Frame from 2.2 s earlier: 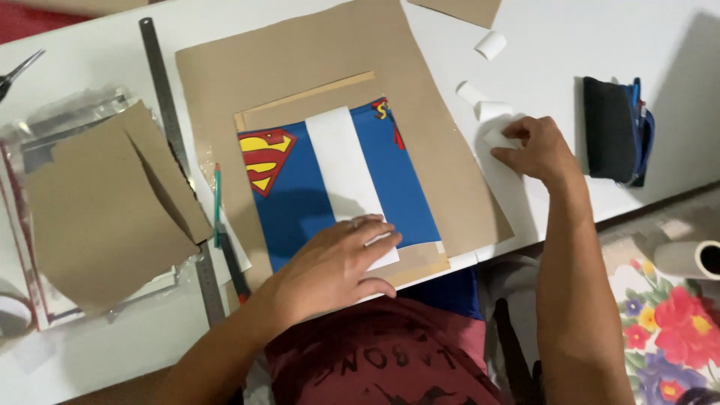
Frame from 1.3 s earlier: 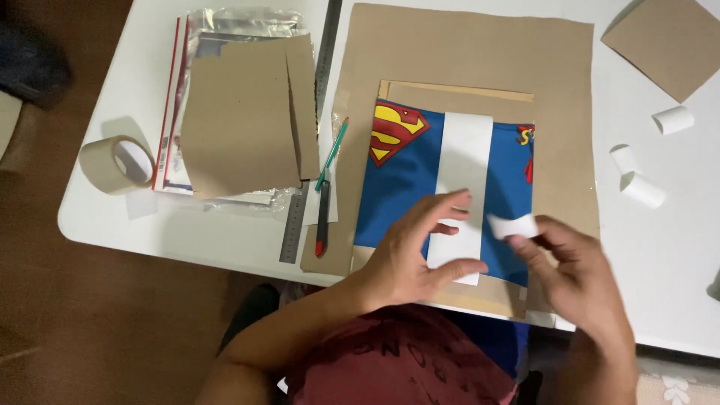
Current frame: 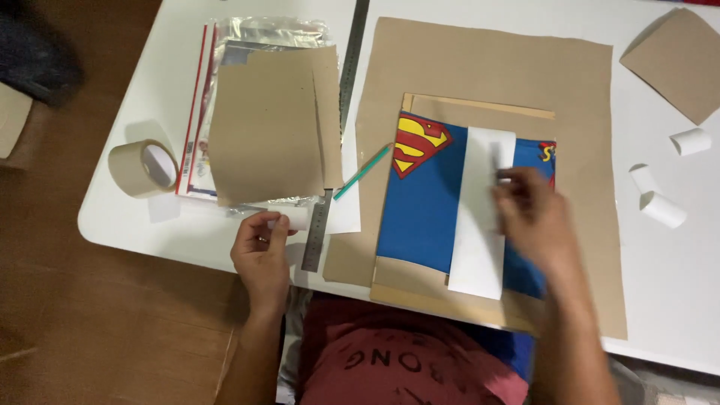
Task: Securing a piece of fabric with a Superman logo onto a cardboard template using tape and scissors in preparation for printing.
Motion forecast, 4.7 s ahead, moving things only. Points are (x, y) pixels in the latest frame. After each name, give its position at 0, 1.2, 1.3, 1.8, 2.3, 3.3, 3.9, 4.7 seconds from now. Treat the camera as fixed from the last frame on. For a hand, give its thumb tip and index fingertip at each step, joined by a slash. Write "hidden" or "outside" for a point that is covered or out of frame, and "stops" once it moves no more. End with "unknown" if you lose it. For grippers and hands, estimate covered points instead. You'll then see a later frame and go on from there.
white adhesive paper piece: (289, 218) hidden hidden outside (481, 216) (502, 247) (535, 235) (538, 245)
black and red utility knife: (498, 191) (657, 238) (659, 232) (657, 244) stops
black-handled scissors: hidden outside outside outside (484, 239) (568, 308) (516, 301) (517, 294)
left hand: (283, 218)/(279, 216) outside outside outside (454, 253)/(474, 198) (495, 277)/(494, 235) (522, 243)/(507, 201) (532, 257)/(519, 225)
right hand: (499, 196)/(500, 182) (640, 270)/(665, 269) (642, 264)/(666, 263) (572, 249)/(576, 241) (489, 259)/(478, 248) (531, 330)/(546, 294) (500, 327)/(501, 267) (500, 327)/(508, 293)

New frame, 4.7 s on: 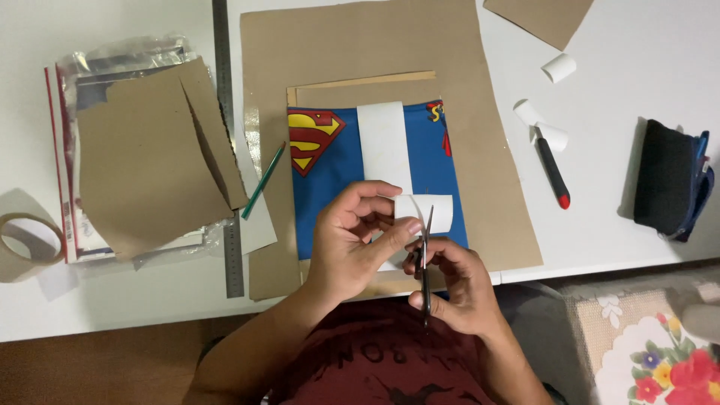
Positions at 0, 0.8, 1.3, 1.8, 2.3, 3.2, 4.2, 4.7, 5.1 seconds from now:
white adhesive paper piece: (421, 213) (451, 210) (475, 195) (460, 192) (465, 195) (468, 207) (432, 196) (428, 198) (448, 209)
black-handled scissors: (424, 261) (451, 254) (471, 239) (483, 232) (459, 250) (467, 245) (508, 199) (508, 209) (512, 206)
left hand: (417, 226)/(400, 197) (450, 226)/(442, 196) (475, 209)/(469, 181) (460, 197)/(456, 176) (453, 202)/(444, 173) (459, 217)/(449, 177) (429, 203)/(425, 171) (425, 206)/(422, 179) (443, 221)/(443, 191)
right hand: (411, 298)/(416, 263) (430, 287)/(444, 272) (449, 267)/(462, 251) (462, 255)/(473, 232) (438, 274)/(444, 244) (443, 280)/(451, 256) (513, 233)/(526, 206) (512, 223)/(507, 202) (446, 217)/(453, 204)

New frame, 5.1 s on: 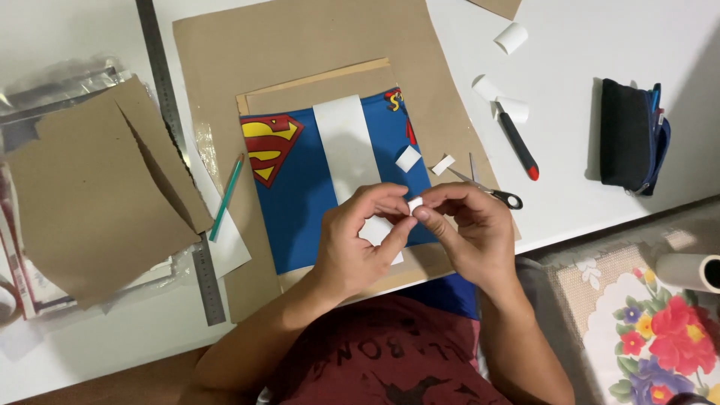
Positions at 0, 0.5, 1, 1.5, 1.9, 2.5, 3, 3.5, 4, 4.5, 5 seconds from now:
white adhesive paper piece: (415, 205) (421, 218) (418, 219) (416, 218) (418, 225) (408, 183) (367, 217) (381, 232) (365, 232) (356, 234) (344, 222)
small peeled backing strip: hidden hidden hidden hidden hidden (189, 185) (131, 185) stops
left hand: (412, 218)/(407, 188) (414, 221)/(400, 188) (411, 223)/(393, 197) (410, 226)/(386, 199) (414, 230)/(396, 210) (169, 185)/(175, 174) (340, 219)/(364, 220) (382, 254)/(387, 230) (358, 228)/(359, 213) (356, 225)/(348, 206) (348, 233)/(340, 208)
right hand: (415, 212)/(420, 198) (420, 216)/(423, 210) (413, 226)/(416, 217) (421, 228)/(417, 218) (422, 232)/(421, 224) (425, 163)/(411, 166) (373, 200)/(364, 195) (383, 217)/(372, 211) (376, 232)/(364, 232) (366, 236)/(355, 239) (359, 262)/(366, 255)

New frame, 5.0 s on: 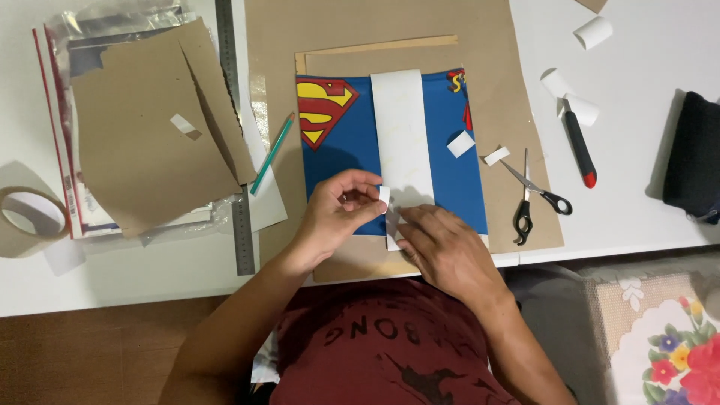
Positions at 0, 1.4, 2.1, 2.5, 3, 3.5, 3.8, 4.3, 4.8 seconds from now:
white adhesive paper piece: (384, 197) (389, 214) stops
left hand: (386, 208)/(382, 182) (386, 218)/(386, 207) (384, 215)/(383, 205) (382, 214)/(372, 187) (382, 193)/(374, 192) (384, 225)/(374, 220) (385, 214)/(375, 206) (384, 204)/(377, 193) (380, 115)/(382, 99)

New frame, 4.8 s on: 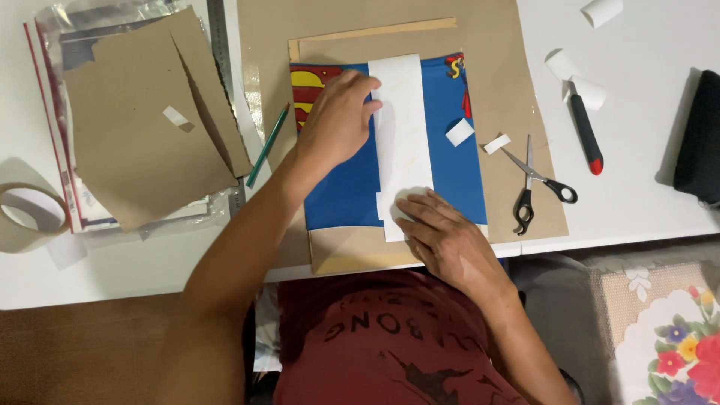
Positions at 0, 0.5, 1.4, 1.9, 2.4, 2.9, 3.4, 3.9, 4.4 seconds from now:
left hand: (377, 105)/(378, 88) (400, 95)/(384, 62) (412, 181)/(428, 141) (416, 168)/(433, 126) (417, 166)/(432, 120) (420, 169)/(428, 115) (430, 180)/(427, 113) (427, 150)/(418, 83) (423, 141)/(420, 75)
right hand: (407, 235)/(393, 220) (405, 236)/(392, 224) (403, 235)/(394, 225) (404, 253)/(390, 239) (409, 253)/(399, 239) (426, 253)/(429, 245) (406, 260)/(416, 227) (406, 257)/(414, 230) (411, 253)/(418, 226)

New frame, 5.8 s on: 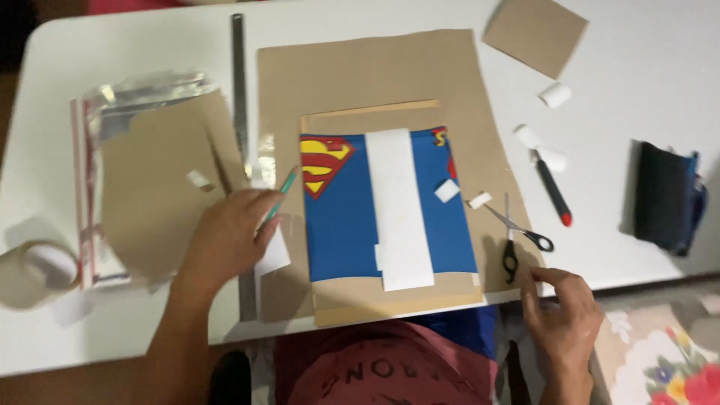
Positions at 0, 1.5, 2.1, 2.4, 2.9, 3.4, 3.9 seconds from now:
cream masking tape roll: hidden outside outside outside outside outside (640, 396)
left hand: (275, 220)/(279, 195) outside outside unknown
right hand: (531, 279)/(534, 272) outside outside outside outside outside (552, 292)/(571, 258)

